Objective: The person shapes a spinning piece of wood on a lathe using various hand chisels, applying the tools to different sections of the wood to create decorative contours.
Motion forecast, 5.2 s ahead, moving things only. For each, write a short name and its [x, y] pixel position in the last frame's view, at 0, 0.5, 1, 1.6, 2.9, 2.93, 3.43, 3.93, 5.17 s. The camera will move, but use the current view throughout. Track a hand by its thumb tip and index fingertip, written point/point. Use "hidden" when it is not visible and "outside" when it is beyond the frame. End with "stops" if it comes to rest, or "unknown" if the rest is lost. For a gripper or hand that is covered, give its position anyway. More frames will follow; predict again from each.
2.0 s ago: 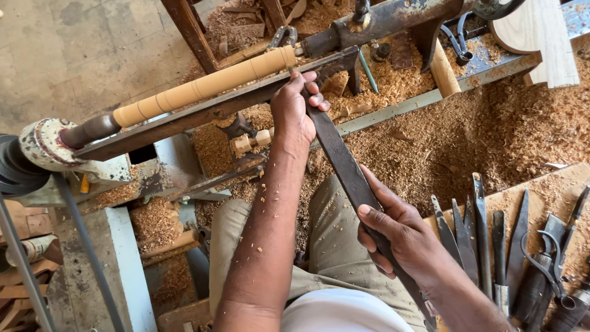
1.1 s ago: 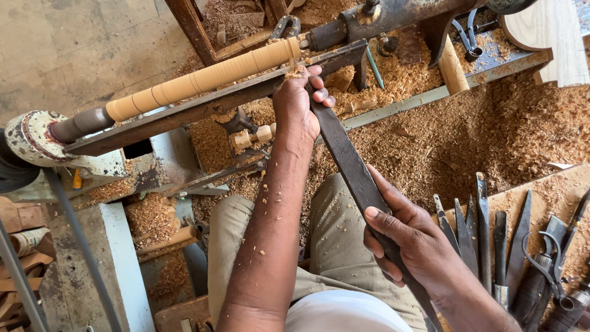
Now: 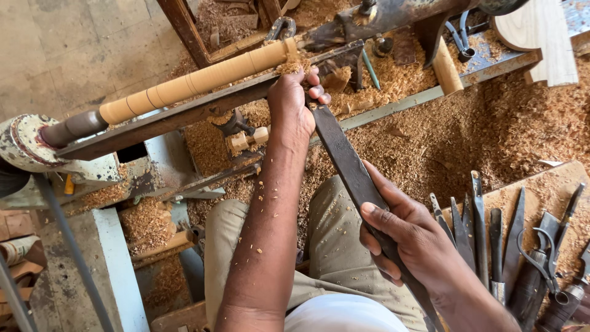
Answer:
long flat chisel with pointed tang: [360, 184] [368, 206] [245, 228] [202, 244] [205, 237] [205, 237] [208, 234] [211, 230] [449, 278]
left hand: [303, 71]/[311, 69] [313, 80]/[311, 81] [165, 120]/[176, 117] [166, 114]/[163, 114] [174, 111]/[181, 105] [175, 112]/[182, 105] [176, 112]/[182, 103] [176, 99]/[182, 92] unknown
right hand: [364, 206]/[362, 162] [367, 240]/[364, 185] [208, 280]/[222, 221] [128, 286]/[162, 228] [125, 274]/[162, 220] [124, 274]/[162, 220] [119, 271]/[159, 216] [108, 279]/[145, 220] [454, 289]/[454, 306]

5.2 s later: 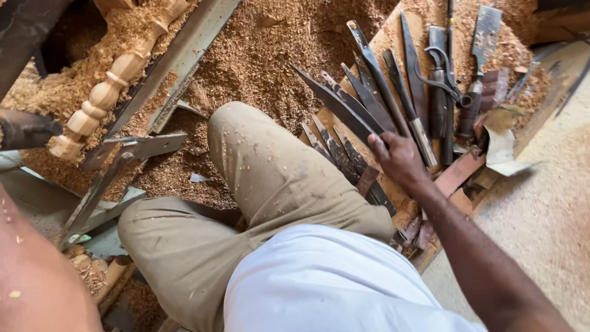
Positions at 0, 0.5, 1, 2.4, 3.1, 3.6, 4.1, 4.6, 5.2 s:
long flat chisel with pointed tang: [364, 132] [351, 119] stops
shorter flat chisel with narrow tip: [358, 109] [358, 109] [364, 110] [103, 236] [19, 222] [15, 221] [17, 204] [14, 216] [17, 209]
right hand: [370, 137]/[379, 153] [366, 119]/[371, 128] [359, 128]/[360, 121] [122, 257]/[83, 194] outside outside outside outside outside

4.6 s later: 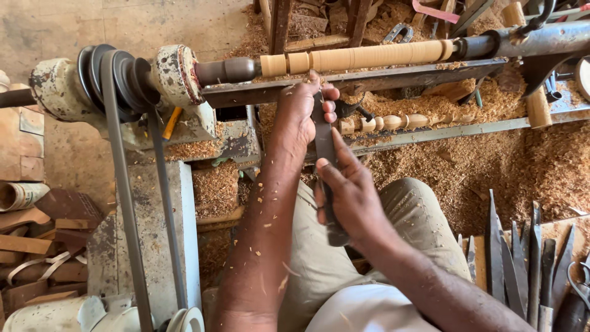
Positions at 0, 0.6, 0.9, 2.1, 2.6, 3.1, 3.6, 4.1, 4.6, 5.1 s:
shorter flat chisel with narrow tip: [326, 157] [340, 157] [345, 152] [342, 157] [375, 148] [382, 142] [382, 145] [367, 152] [335, 160] [332, 163]
left hand: [314, 75]/[322, 82] [316, 73]/[323, 80] [310, 71]/[319, 76] [317, 74]/[327, 81] [325, 76]/[339, 81] [326, 77]/[337, 82] [328, 78]/[339, 84] [326, 79]/[340, 86] [321, 73]/[332, 83] [326, 76]/[336, 85]
right hand: [320, 165]/[330, 130] [333, 162]/[340, 126] [345, 156]/[346, 123] [335, 163]/[340, 128] [375, 152]/[364, 121] [382, 146]/[367, 118] [382, 148]/[369, 119] [367, 158]/[364, 126] [332, 164]/[341, 130] [318, 168]/[331, 134]

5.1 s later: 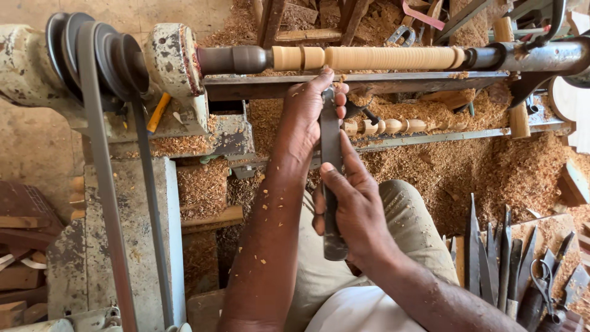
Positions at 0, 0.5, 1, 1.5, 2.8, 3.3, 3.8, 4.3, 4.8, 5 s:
shorter flat chisel with narrow tip: [332, 161] [349, 162] [357, 156] [332, 159] [343, 163] [334, 161] [354, 153] [344, 155] stops
left hand: [329, 69]/[337, 80] [337, 73]/[347, 85] [320, 68]/[335, 82] [323, 67]/[326, 74] [320, 68]/[327, 78] stops
right hand: [326, 169]/[336, 132] [348, 171]/[356, 134] [365, 162]/[359, 126] [339, 164]/[344, 128] [350, 167]/[349, 130] [340, 166]/[345, 130] [364, 158]/[358, 123] [352, 163]/[351, 128] [355, 159]/[353, 123] [355, 157]/[352, 122]

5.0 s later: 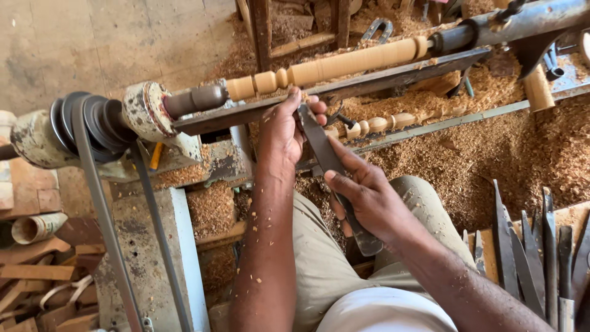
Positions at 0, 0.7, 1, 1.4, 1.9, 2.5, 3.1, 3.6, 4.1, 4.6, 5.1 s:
shorter flat chisel with narrow tip: [333, 170] [340, 166] [343, 165] [345, 166] [373, 146] [378, 145] [367, 155] [356, 162] [322, 173] [368, 151] [382, 140]
left hand: [296, 89]/[309, 96] [296, 87]/[310, 94] [296, 87]/[312, 95] [303, 88]/[316, 95] [309, 84]/[323, 89] [309, 85]/[323, 90] [307, 85]/[328, 93] [304, 85]/[327, 93] [302, 83]/[313, 88] [306, 82]/[330, 91] [312, 84]/[327, 90]
right hand: [328, 175]/[328, 137] [340, 170]/[337, 135] [342, 169]/[336, 132] [344, 171]/[343, 136] [375, 152]/[354, 123] [378, 151]/[354, 124] [364, 162]/[351, 129] [352, 169]/[345, 133] [312, 183]/[320, 142] [369, 157]/[352, 126] [388, 144]/[363, 117]

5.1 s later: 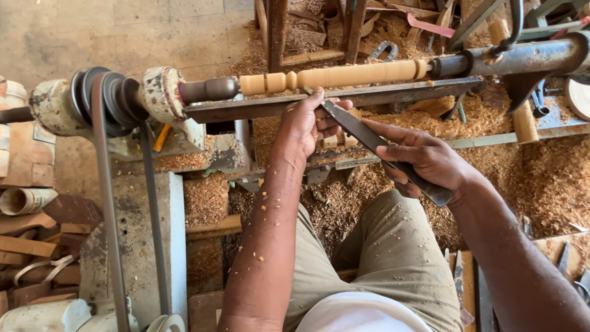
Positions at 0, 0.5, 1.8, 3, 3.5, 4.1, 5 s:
shorter flat chisel with narrow tip: [379, 148] [350, 166] [347, 166] [349, 167] [367, 160] [365, 159] [360, 162]
left hand: [319, 90]/[333, 97] [330, 91]/[346, 98] [326, 84]/[335, 91] [327, 85]/[341, 99] [321, 85]/[333, 94] stops
right hand: [383, 149]/[363, 124] [352, 174]/[356, 140] [347, 171]/[353, 139] [352, 172]/[357, 142] [369, 160]/[363, 128] stops

